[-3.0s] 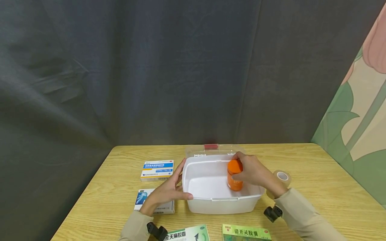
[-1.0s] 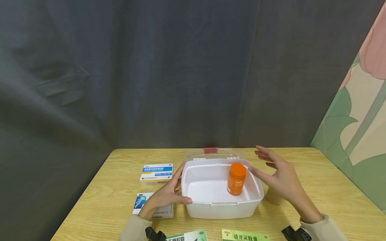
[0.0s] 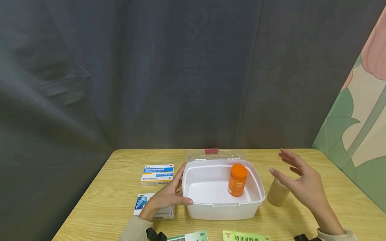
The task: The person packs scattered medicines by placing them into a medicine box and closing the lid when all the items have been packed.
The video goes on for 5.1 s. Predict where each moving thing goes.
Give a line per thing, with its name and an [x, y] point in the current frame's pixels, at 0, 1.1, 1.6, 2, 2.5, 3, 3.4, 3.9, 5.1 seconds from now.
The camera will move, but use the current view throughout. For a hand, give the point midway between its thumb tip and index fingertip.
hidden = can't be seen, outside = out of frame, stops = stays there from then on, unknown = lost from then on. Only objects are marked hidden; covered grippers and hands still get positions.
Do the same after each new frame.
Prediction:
tan bandage roll: [279, 191] [279, 191] [279, 191] [279, 191] [280, 191] [280, 191] [280, 190] [279, 185] [280, 179]
right hand: [280, 160] [290, 169] [290, 173] [289, 178] [287, 185] [287, 186] [286, 184] [286, 179] [286, 173]

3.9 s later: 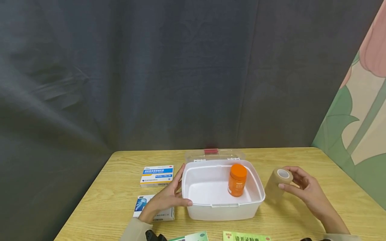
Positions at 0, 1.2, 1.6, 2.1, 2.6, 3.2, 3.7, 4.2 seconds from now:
tan bandage roll: [279, 185] [279, 178] [280, 175] [280, 173] [277, 171] [263, 170] [252, 178] [250, 181]
right hand: [286, 178] [286, 172] [288, 169] [287, 168] [285, 165] [271, 164] [260, 170] [257, 173]

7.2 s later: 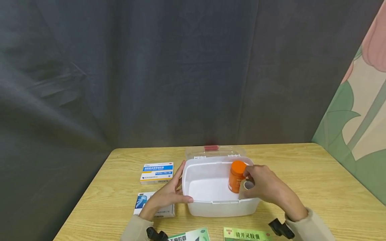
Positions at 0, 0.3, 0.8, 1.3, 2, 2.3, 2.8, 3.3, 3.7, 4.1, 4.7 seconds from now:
right hand: [248, 188] [249, 186] [245, 179] [242, 174] [252, 171] [258, 174] [266, 183] [266, 193] [267, 198] [269, 203] [268, 210]

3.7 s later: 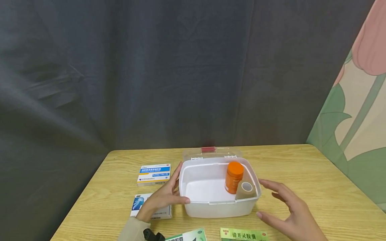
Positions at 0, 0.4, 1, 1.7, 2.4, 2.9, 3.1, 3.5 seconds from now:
right hand: [262, 198] [264, 203] [263, 210] [264, 220] [264, 228] [257, 231] [254, 233] [254, 239]

